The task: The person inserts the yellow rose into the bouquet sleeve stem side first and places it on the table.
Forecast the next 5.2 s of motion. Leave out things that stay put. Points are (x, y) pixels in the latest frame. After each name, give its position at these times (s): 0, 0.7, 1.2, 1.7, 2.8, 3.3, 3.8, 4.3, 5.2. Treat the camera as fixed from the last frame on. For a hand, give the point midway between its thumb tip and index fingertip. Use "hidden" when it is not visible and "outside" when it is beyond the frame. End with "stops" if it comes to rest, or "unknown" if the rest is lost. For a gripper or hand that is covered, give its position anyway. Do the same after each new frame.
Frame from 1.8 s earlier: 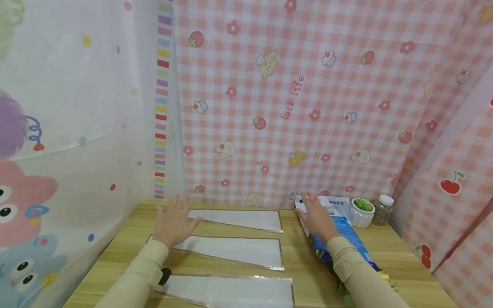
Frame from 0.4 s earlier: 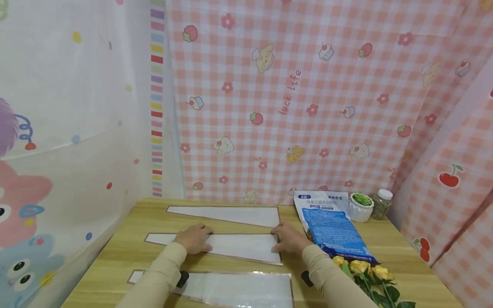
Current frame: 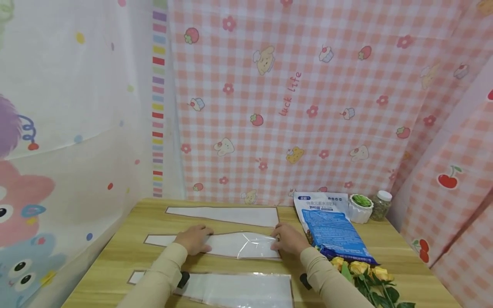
white bouquet sleeve with gold edge: (227, 244) (231, 238) (197, 241) (193, 245) (191, 247) (195, 246) (199, 245) (199, 244) (195, 248)
left hand: (213, 237) (228, 230) (247, 234) (245, 232) (243, 232) (263, 238) (260, 238) (258, 236) (255, 234)
right hand: (269, 238) (269, 224) (269, 219) (264, 216) (259, 226) (258, 226) (257, 227) (261, 228) (325, 238)

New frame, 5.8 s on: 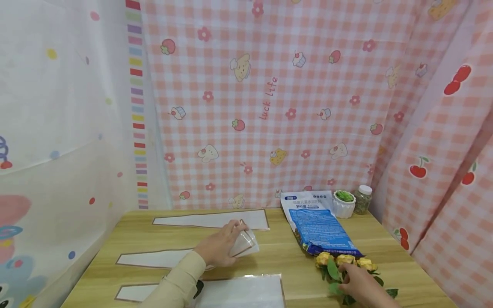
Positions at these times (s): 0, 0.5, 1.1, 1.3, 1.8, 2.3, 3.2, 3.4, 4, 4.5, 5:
yellow rose: (333, 273) (333, 274) (329, 274) (328, 274) (328, 269) (320, 239) (303, 202) (301, 200) (287, 209) (276, 223) (262, 230)
right hand: (330, 274) (331, 277) (328, 274) (326, 277) (325, 272) (314, 234) (302, 190) (296, 192) (286, 203) (273, 216) (264, 222)

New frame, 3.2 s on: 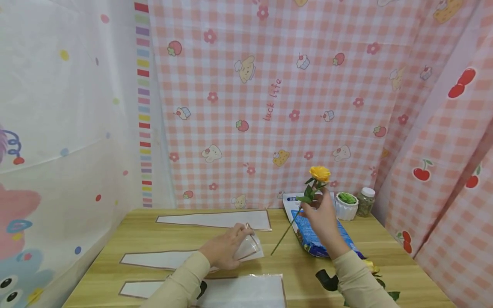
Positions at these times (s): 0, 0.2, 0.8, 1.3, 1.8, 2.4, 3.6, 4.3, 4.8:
yellow rose: (305, 202) (303, 201) (290, 210) (278, 223) (265, 230) (267, 233) (263, 234) (253, 237) (245, 239)
left hand: (247, 243) (247, 243) (247, 241) (247, 239) (246, 237) (245, 234) (246, 237) (246, 235) (247, 232)
right hand: (305, 191) (299, 193) (288, 203) (275, 216) (266, 222) (281, 224) (280, 215) (268, 220) (263, 222)

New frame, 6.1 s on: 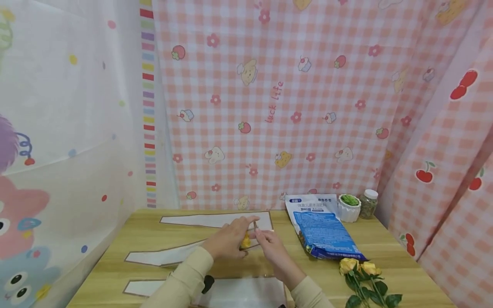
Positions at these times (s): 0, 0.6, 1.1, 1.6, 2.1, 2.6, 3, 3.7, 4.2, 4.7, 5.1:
white bouquet sleeve with gold edge: (190, 251) (194, 248) (221, 244) (221, 244) (220, 242) (221, 243) (220, 242) (220, 245) (222, 235) (222, 227) (225, 224)
white bouquet sleeve with gold edge: (220, 220) (220, 220) (220, 220) (220, 220) (220, 220) (220, 220) (220, 220) (228, 215) (265, 197) (270, 238) (255, 259)
yellow rose: (245, 242) (243, 248) (232, 244) (239, 244) (239, 245) (238, 245) (237, 244) (239, 245) (239, 235) (239, 227) (238, 225)
left hand: (253, 230) (254, 235) (232, 240) (218, 241) (210, 241) (206, 242) (207, 240) (213, 244) (215, 236) (215, 228) (227, 220)
right hand: (252, 228) (249, 232) (259, 228) (273, 230) (273, 234) (278, 233) (271, 221) (273, 212) (285, 197) (287, 223) (280, 219)

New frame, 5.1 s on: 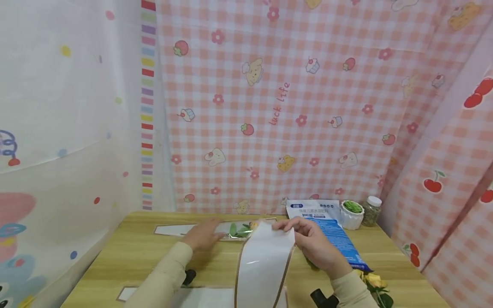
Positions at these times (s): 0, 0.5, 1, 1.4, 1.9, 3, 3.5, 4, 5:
white bouquet sleeve with gold edge: (261, 275) (256, 257) (235, 264) (229, 273) (226, 279) (248, 290) (201, 301) (203, 291) (197, 287)
left hand: (227, 225) (233, 261) (205, 254) (194, 262) (181, 268) (248, 276) (263, 275) (260, 273) (256, 271)
right hand: (284, 228) (308, 219) (296, 240) (290, 252) (286, 256) (268, 268) (269, 263) (268, 272) unknown

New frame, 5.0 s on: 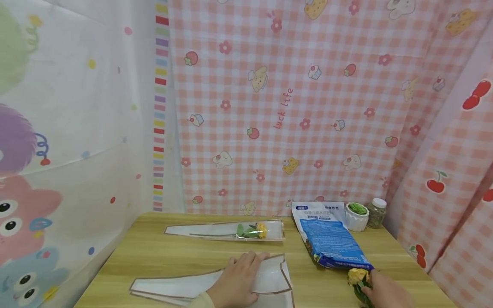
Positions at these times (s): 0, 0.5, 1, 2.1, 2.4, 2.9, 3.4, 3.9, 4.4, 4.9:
yellow rose: hidden hidden hidden (360, 238) (346, 242) (331, 248) (328, 248) (312, 254) (299, 257) (298, 257)

